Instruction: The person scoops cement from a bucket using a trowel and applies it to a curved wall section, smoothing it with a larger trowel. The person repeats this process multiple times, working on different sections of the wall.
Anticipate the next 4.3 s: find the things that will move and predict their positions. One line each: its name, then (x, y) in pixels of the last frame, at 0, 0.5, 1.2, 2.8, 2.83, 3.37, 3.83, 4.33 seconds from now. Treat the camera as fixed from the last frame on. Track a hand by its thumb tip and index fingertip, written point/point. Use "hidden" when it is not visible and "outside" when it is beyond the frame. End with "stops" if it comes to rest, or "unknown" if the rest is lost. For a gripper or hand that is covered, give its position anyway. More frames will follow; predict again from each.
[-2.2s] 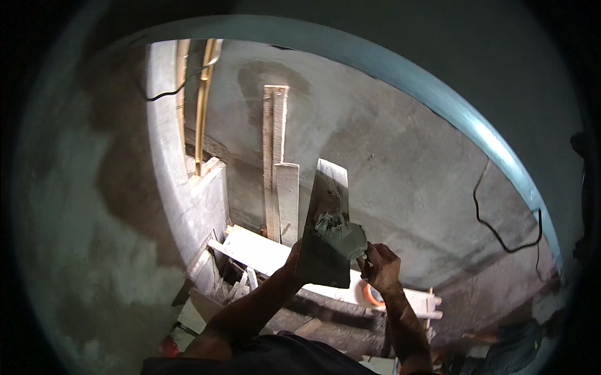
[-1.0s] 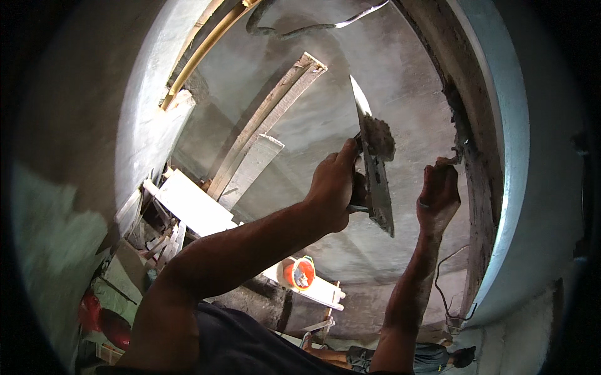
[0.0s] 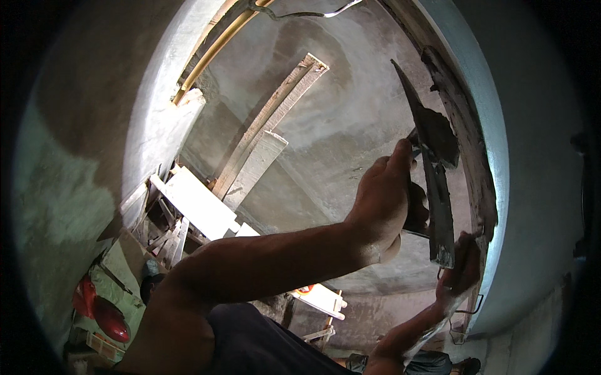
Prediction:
large rectangular plastering trowel: (432, 169) (365, 169) (333, 163) (292, 160) (285, 160) (233, 170) (287, 175) (330, 131)
small pointed trowel: (479, 220) (433, 134) (451, 109) (395, 89) (394, 82) (413, 48) (438, 87) (422, 132)
left hand: (402, 146)/(427, 169) (336, 146)/(355, 164) (303, 143)/(324, 155) (267, 160)/(271, 158) (259, 163)/(264, 160) (208, 178)/(215, 176) (270, 172)/(279, 178) (306, 121)/(324, 132)
right hand: (456, 247)/(461, 236) (417, 172)/(423, 167) (419, 138)/(428, 134) (376, 107)/(381, 100) (375, 102)/(381, 95) (389, 73)/(390, 70) (421, 111)/(419, 109) (404, 146)/(405, 146)

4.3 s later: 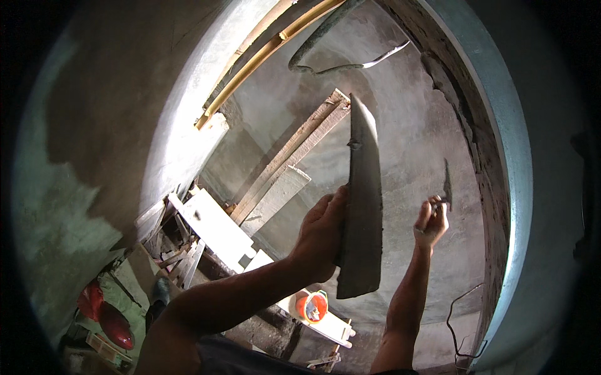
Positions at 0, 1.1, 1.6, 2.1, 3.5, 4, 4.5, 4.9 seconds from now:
large rectangular plastering trowel: (362, 199) (279, 230) (272, 231) (267, 228) (272, 239) (266, 225) (306, 247) (305, 249)
small pointed trowel: (447, 186) (478, 184) (466, 110) (462, 164) (442, 184) (451, 130) (495, 203) (483, 282)
left hand: (340, 189)/(356, 198) (257, 228)/(272, 232) (252, 230)/(266, 232) (247, 228)/(261, 233) (253, 239)/(264, 244) (246, 221)/(261, 228) (286, 233)/(298, 247) (287, 239)/(301, 252)
right hand: (428, 200)/(430, 199) (445, 181)/(444, 173) (439, 131)/(435, 128) (443, 176)/(440, 179) (420, 177)/(421, 185) (411, 165)/(418, 170) (455, 226)/(464, 226) (442, 285)/(450, 284)

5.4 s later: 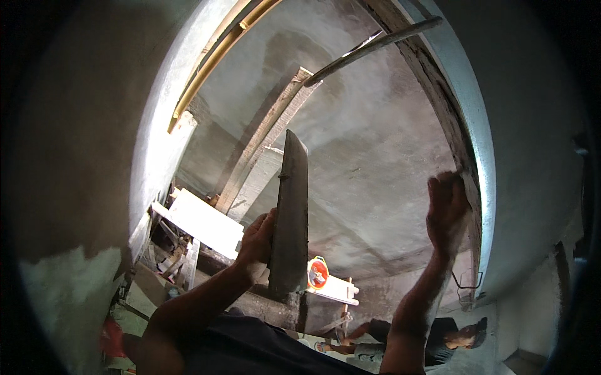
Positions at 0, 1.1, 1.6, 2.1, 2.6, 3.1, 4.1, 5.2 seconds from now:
large rectangular plastering trowel: (291, 214) hidden hidden (343, 210) (324, 195) (216, 212) (144, 248) (237, 258)
small pointed trowel: (463, 169) (347, 241) (330, 245) (353, 219) (318, 207) (395, 145) (420, 120) (271, 365)
right hand: (434, 183)/(438, 183) (354, 270)/(350, 269) (324, 262)/(333, 254) (343, 234)/(349, 231) (310, 219)/(318, 209) (368, 174)/(372, 178) (396, 143)/(401, 148) (260, 369)/(259, 371)

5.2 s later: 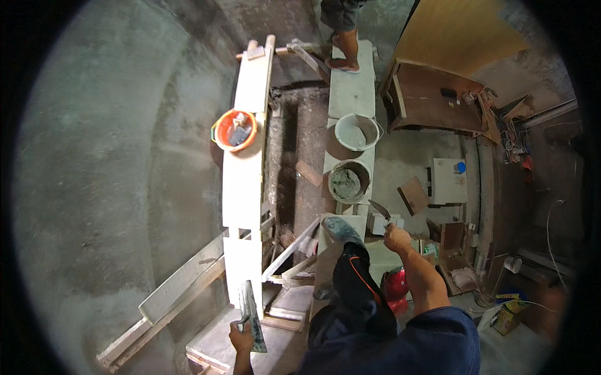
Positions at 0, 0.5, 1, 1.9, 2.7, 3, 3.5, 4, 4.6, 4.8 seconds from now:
large rectangular plastering trowel: (252, 317) (283, 288) (291, 282) (296, 256) (307, 196) (280, 202) (189, 283) (182, 368) outside outside
small pointed trowel: (381, 211) (354, 183) (356, 188) (349, 201) (309, 207) (283, 215) (230, 292) (178, 349) outside hidden
left hand: (248, 323)/(240, 324) (279, 295)/(272, 296) (288, 289)/(283, 290) (293, 262)/(291, 263) (301, 212)/(314, 207) (283, 215)/(297, 207) (200, 301)/(206, 276) (201, 374)/(190, 359) outside outside
right hand: (387, 234)/(390, 229) (356, 192)/(357, 188) (373, 191)/(371, 187) (351, 201)/(354, 205) (324, 236)/(327, 217) (313, 266)/(307, 237) (280, 292)/(258, 284) (185, 334)/(169, 339) outside unknown

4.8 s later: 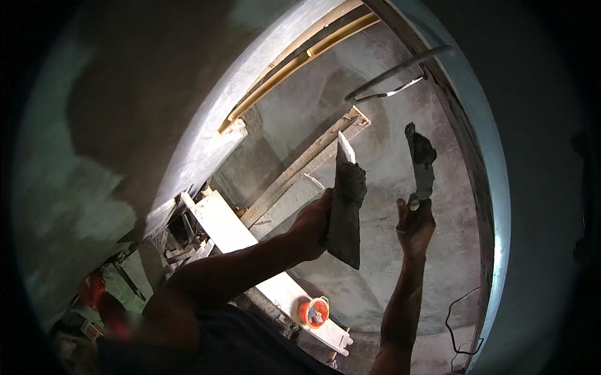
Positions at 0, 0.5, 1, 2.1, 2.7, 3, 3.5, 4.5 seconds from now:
large rectangular plastering trowel: (347, 204) (317, 167) (311, 176) (297, 175) (289, 177) (275, 168) (299, 203) (299, 221)
small pointed trowel: (421, 167) (436, 102) (454, 117) (438, 104) (461, 155) (382, 203) (306, 239) (342, 219)
left hand: (332, 190)/(347, 199) (298, 158)/(317, 165) (289, 163)/(312, 171) (275, 165)/(293, 177) (269, 169)/(287, 177) (254, 170)/(273, 169) (275, 211)/(286, 207) (283, 228)/(297, 225)
right hand: (400, 200)/(414, 203) (413, 142)/(426, 138) (431, 166)/(438, 154) (421, 138)/(423, 133) (441, 182)/(447, 179) (369, 234)/(375, 229) (317, 255)/(323, 246) (341, 241)/(350, 233)

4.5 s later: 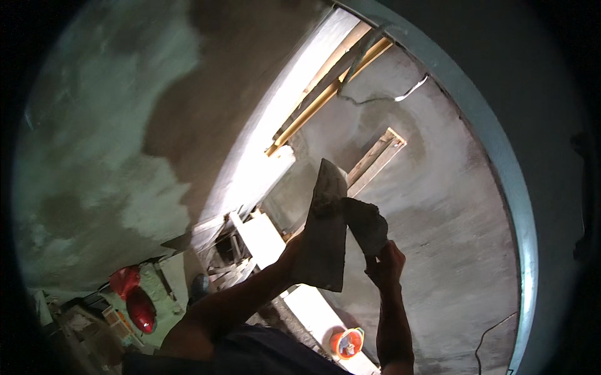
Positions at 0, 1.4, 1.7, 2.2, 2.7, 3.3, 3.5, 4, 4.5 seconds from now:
large rectangular plastering trowel: (325, 228) (307, 156) (309, 156) (309, 158) (296, 153) (308, 158) (303, 162) (257, 178) (195, 123)
small pointed trowel: (367, 228) (426, 81) (459, 116) (424, 77) (455, 109) (379, 214) (311, 223) (319, 138) (306, 110)
left hand: (309, 233)/(323, 231) (288, 157)/(306, 154) (291, 156)/(307, 158) (290, 153)/(308, 160) (278, 150)/(300, 151) (293, 153)/(309, 156) (284, 163)/(299, 165) (248, 173)/(248, 174) (169, 125)/(166, 113)
right hand: (366, 251)/(375, 242) (421, 117)/(420, 106) (441, 149)/(450, 146) (414, 109)/(421, 105) (445, 133)/(452, 132) (367, 244)/(375, 242) (321, 243)/(329, 235) (318, 158)/(328, 149) (296, 104)/(304, 99)

